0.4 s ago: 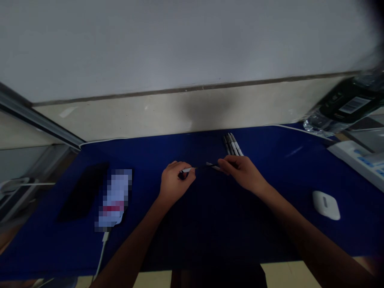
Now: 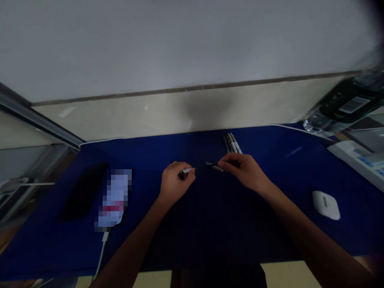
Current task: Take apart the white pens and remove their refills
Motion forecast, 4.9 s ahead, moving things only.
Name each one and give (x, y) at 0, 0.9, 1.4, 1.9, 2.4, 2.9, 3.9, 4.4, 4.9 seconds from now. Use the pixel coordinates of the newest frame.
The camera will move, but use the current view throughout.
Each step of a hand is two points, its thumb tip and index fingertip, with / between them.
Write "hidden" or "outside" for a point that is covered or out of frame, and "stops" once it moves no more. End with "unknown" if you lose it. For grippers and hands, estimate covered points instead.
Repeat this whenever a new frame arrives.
white pen barrel: (186, 171) (186, 172) (186, 171) (186, 172) (187, 171) (186, 172) (188, 172) (194, 174) (186, 168)
thin pen refill: (206, 166) (205, 167) (206, 166) (206, 167) (205, 167) (205, 167) (206, 169) (204, 175) (199, 166)
left hand: (192, 169)/(193, 173) (192, 169)/(193, 174) (192, 170)/(193, 174) (192, 169)/(193, 174) (192, 170)/(193, 174) (193, 170)/(193, 174) (194, 171)/(193, 176) (200, 174)/(198, 176) (192, 166)/(191, 171)
right hand: (219, 163)/(219, 167) (219, 165)/(219, 166) (219, 164)/(219, 167) (219, 164)/(219, 169) (219, 165)/(219, 168) (219, 166)/(219, 168) (217, 168)/(218, 168) (208, 178)/(209, 177) (217, 167)/(215, 167)

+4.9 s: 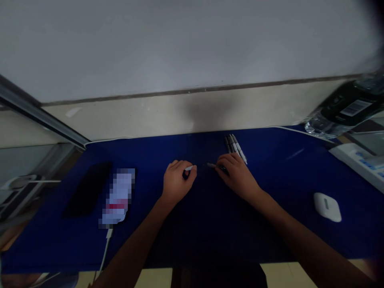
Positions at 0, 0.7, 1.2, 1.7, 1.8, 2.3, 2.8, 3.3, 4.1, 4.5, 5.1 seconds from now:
white pen barrel: (188, 168) (190, 169) (196, 171) (199, 173) (199, 172) (198, 171) (199, 171) (200, 172) stops
gray pen grip section: (214, 166) (217, 164) (209, 170) (211, 173) (212, 172) (211, 170) (211, 170) (210, 172) (213, 172) (211, 172) (210, 174)
left hand: (194, 166)/(193, 171) (196, 167)/(194, 171) (203, 173)/(201, 170) (205, 175)/(203, 171) (204, 174)/(203, 171) (204, 174)/(202, 170) (205, 174)/(202, 170) (205, 175)/(202, 171) (206, 175)/(204, 172) stops
right hand: (219, 168)/(216, 167) (220, 165)/(218, 163) (213, 171)/(211, 169) (214, 169)/(216, 179) (212, 173)/(212, 174) (213, 174)/(211, 173) (213, 173)/(213, 173) (213, 174)/(211, 174) (211, 175)/(210, 173) (211, 175)/(209, 173) (210, 178)/(212, 178)

